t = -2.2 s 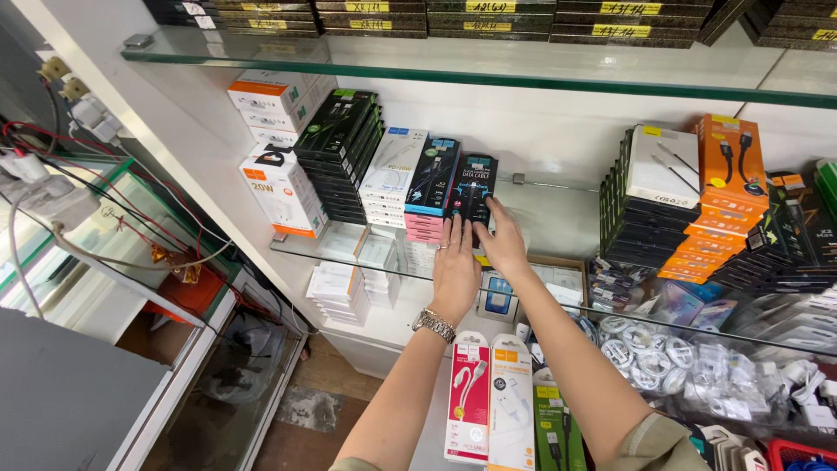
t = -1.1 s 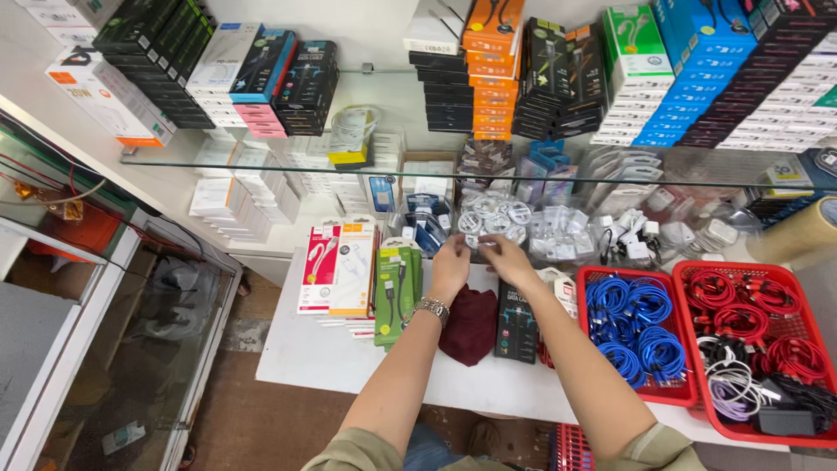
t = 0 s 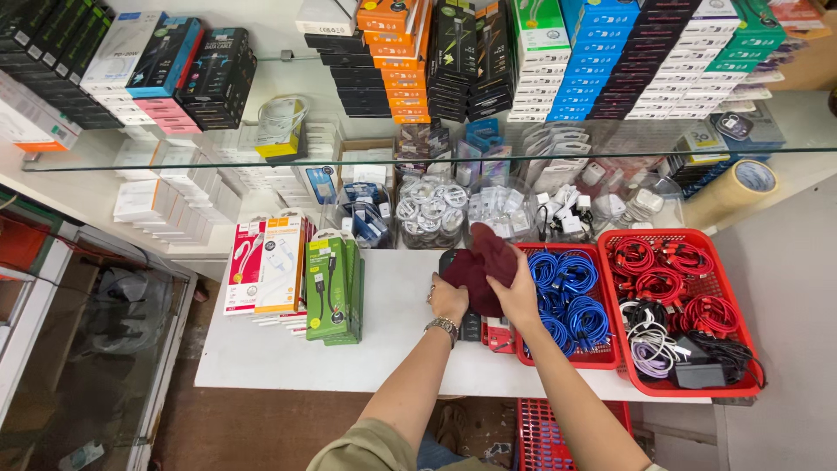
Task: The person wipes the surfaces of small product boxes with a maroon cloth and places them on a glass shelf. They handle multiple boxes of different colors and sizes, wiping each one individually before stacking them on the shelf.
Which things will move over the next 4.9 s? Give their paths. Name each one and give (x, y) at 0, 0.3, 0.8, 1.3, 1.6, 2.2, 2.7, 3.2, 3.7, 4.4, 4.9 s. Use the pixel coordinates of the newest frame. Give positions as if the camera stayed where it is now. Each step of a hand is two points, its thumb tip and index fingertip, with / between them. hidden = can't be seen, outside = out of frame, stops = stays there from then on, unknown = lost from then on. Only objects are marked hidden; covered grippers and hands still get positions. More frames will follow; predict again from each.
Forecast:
maroon cloth: (480, 268) (479, 274) (417, 246) (423, 215) (433, 214) (412, 253) (408, 272) (382, 310) stops
black data cable box: (460, 296) (458, 296) (431, 295) (408, 267) (404, 264) (340, 254) (339, 261) (294, 220) (208, 79) (211, 73) (205, 66)
left hand: (464, 288)/(432, 273) (462, 290)/(440, 277) (404, 258)/(428, 255) (414, 271)/(408, 249) (412, 268)/(406, 245) (328, 243)/(321, 230) (309, 253)/(311, 241) (280, 202)/(267, 196) (189, 131)/(181, 116) (228, 144)/(212, 103) (283, 161)/(282, 143)
right hand: (489, 280)/(510, 246) (485, 284)/(507, 251) (416, 274)/(422, 237) (424, 227)/(443, 200) (428, 225)/(452, 200) (401, 266)/(427, 238) (409, 267)/(423, 255) (326, 240)/(326, 213) (241, 99)/(261, 80) (239, 115)/(243, 80) (297, 137)/(299, 126)

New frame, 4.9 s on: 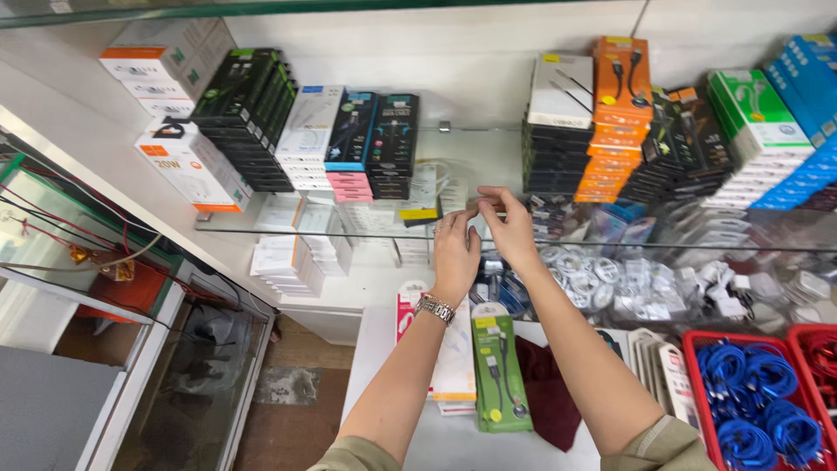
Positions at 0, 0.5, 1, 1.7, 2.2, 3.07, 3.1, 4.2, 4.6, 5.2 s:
maroon cloth: (549, 392) (549, 392) (549, 392) (558, 398) (615, 336) (639, 305) (639, 306) (644, 316) (674, 324) (621, 348)
black data cable box: (611, 347) (611, 347) (595, 373) (517, 312) (558, 300) (592, 337) (591, 338) (623, 379) (615, 352) (584, 353)
left hand: (474, 231)/(474, 212) (582, 314)/(568, 297) (590, 362)/(565, 356) (515, 309)/(507, 295) (565, 307)/(569, 295) (604, 345)/(596, 325) (602, 344)/(594, 325) (602, 314)/(605, 301) (583, 300)/(566, 297) (557, 315)/(559, 313)
right hand: (483, 205)/(482, 192) (603, 298)/(599, 293) (603, 345)/(610, 343) (551, 407)/(550, 368) (596, 352)/(614, 315) (643, 294)/(647, 267) (636, 299)/(642, 271) (629, 319)/(631, 291) (656, 331)/(649, 294) (607, 364)/(631, 328)

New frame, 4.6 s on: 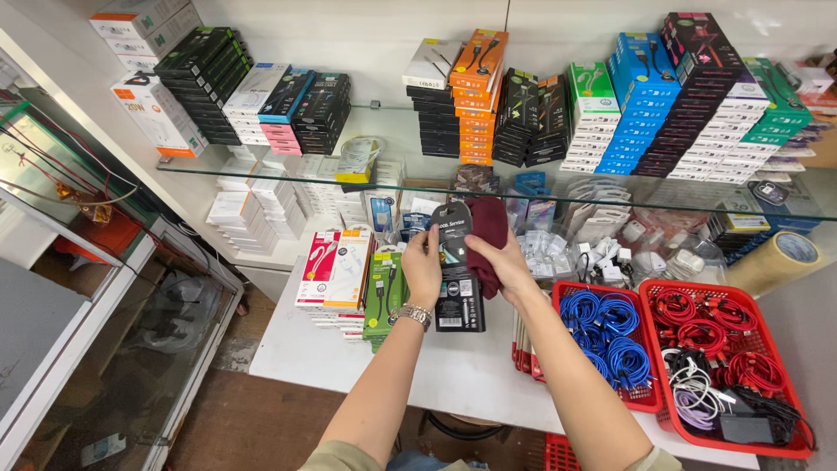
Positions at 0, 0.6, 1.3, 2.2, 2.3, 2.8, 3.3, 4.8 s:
maroon cloth: (488, 238) (475, 277) (461, 323) (461, 323) (461, 323) (461, 323) (461, 323) (432, 261)
black data cable box: (456, 268) (436, 272) (355, 172) (315, 105) (313, 104) (310, 100) (313, 94) (313, 94)
left hand: (438, 230)/(437, 237) (415, 239)/(427, 246) (334, 176)/(327, 169) (316, 151)/(310, 117) (317, 150)/(310, 116) (308, 149)/(288, 117) (349, 187)/(352, 179) (351, 265)/(336, 251)
right hand: (471, 240)/(480, 222) (461, 286)/(484, 261) (361, 193)/(377, 174) (325, 140)/(338, 109) (324, 139)/(336, 107) (323, 135)/(336, 104) (362, 163)/(367, 148) (434, 256)/(447, 231)

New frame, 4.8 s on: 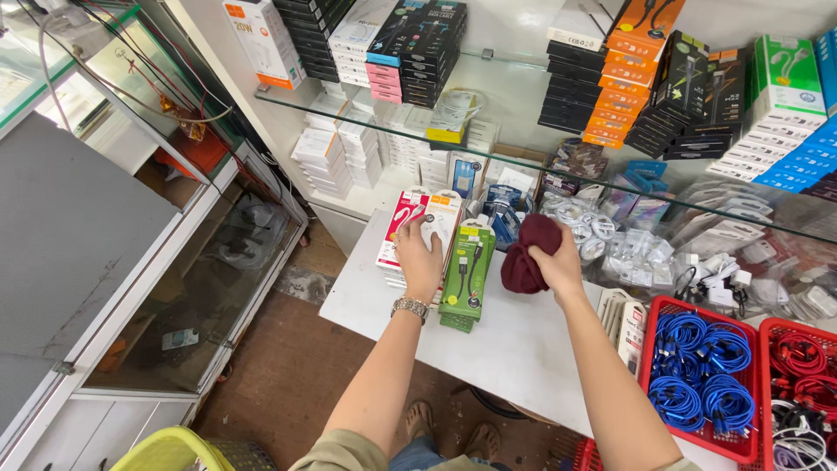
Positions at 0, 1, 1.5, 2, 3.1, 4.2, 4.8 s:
maroon cloth: (528, 255) (442, 214) (434, 190) (488, 191) (422, 211) (446, 262) (460, 263)
red and white cable box: (403, 229) (409, 236) (401, 197) (417, 196) (397, 157) (418, 191) (456, 113)
left hand: (434, 238)/(420, 219) (409, 248)/(399, 238) (403, 199)/(410, 201) (421, 219)/(432, 206) (387, 160)/(404, 166) (406, 185)/(410, 171) (438, 155)/(439, 135)
right hand: (529, 248)/(547, 222) (451, 197)/(470, 186) (431, 180)/(455, 161) (491, 162)/(512, 155) (412, 198)/(445, 170) (443, 240)/(460, 216) (467, 132)/(485, 111)

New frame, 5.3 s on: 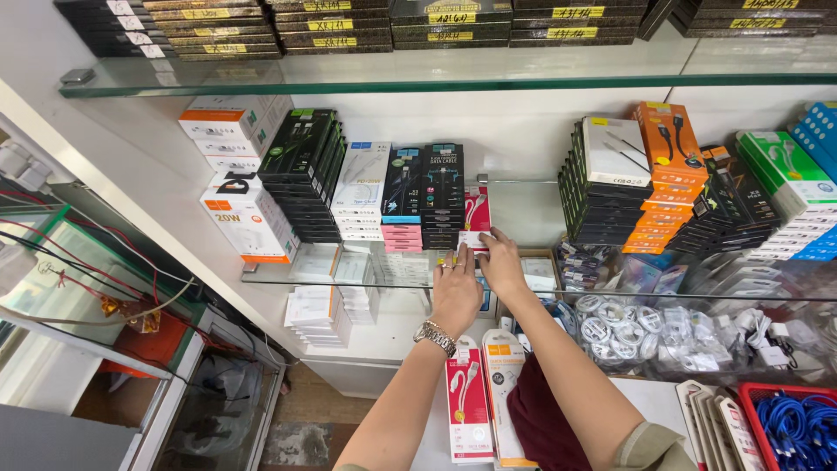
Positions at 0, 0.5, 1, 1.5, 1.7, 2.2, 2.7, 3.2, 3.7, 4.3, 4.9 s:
maroon cloth: (540, 416) (540, 416) (540, 416) (540, 416) (540, 416) (540, 416) (540, 416) (540, 416) (542, 407) (539, 383) (478, 353)
red and white cable box: (467, 403) (467, 403) (467, 403) (467, 403) (467, 403) (467, 403) (467, 403) (467, 403) (467, 403) (456, 384) (481, 403)
left hand: (478, 286)/(470, 252) (481, 284)/(464, 255) (484, 281)/(472, 249) (484, 292)/(477, 267) (475, 291)/(462, 265) (478, 280)/(466, 242) (476, 276)/(465, 247) (473, 291)/(475, 271) (476, 344)/(469, 331) (461, 386)/(427, 376) (458, 365)/(470, 353)
right hand: (483, 253)/(482, 232) (482, 243)/(493, 222) (479, 242)/(479, 223) (486, 239)/(483, 225) (493, 249)/(498, 228) (477, 262)/(484, 230) (478, 257)/(484, 227) (502, 269)/(510, 241) (527, 428)/(526, 350) (534, 360)/(550, 328) (478, 346)/(497, 315)

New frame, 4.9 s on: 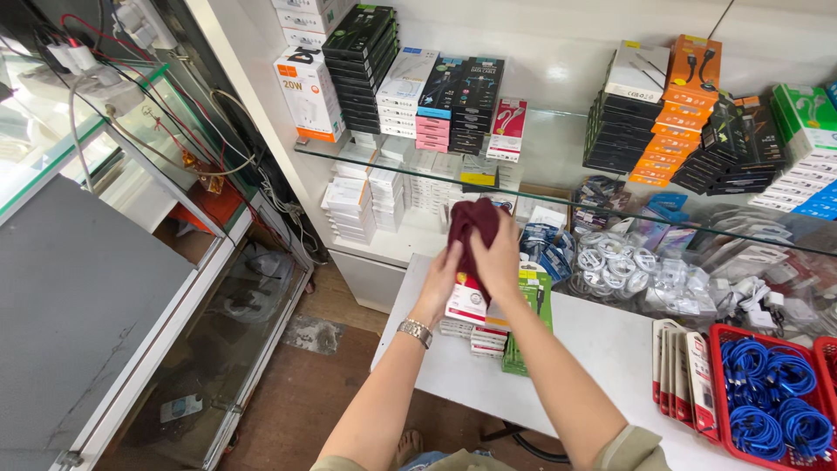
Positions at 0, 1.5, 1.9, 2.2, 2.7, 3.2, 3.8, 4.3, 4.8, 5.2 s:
maroon cloth: (473, 235) (507, 303) (514, 303) (514, 303) (514, 303) (514, 303) (514, 305) (527, 269) (541, 235) (530, 236)
red and white cable box: (467, 275) (446, 230) (488, 202) (503, 139) (496, 122) (499, 121) stops
red and white cable box: hidden (455, 292) (455, 292) (455, 292) (455, 292) (455, 292) (456, 284) (444, 253) (479, 250) (491, 240)
left hand: (455, 245)/(467, 245) (432, 215)/(425, 213) (484, 197)/(471, 181) (486, 182)/(479, 163) (482, 183)/(476, 153) (488, 188)/(480, 159) (461, 272)/(434, 264) (451, 245)/(439, 239) (481, 242)/(483, 233) (492, 250)/(490, 229)
right hand: (474, 232)/(496, 212) (492, 308)/(521, 277) (503, 232)/(508, 207) (511, 169)/(522, 154) (490, 166)/(505, 140) (491, 160)/(512, 135) (486, 284)/(505, 242) (516, 262)/(534, 227) (536, 212)/(562, 193) (535, 203)/(551, 189)

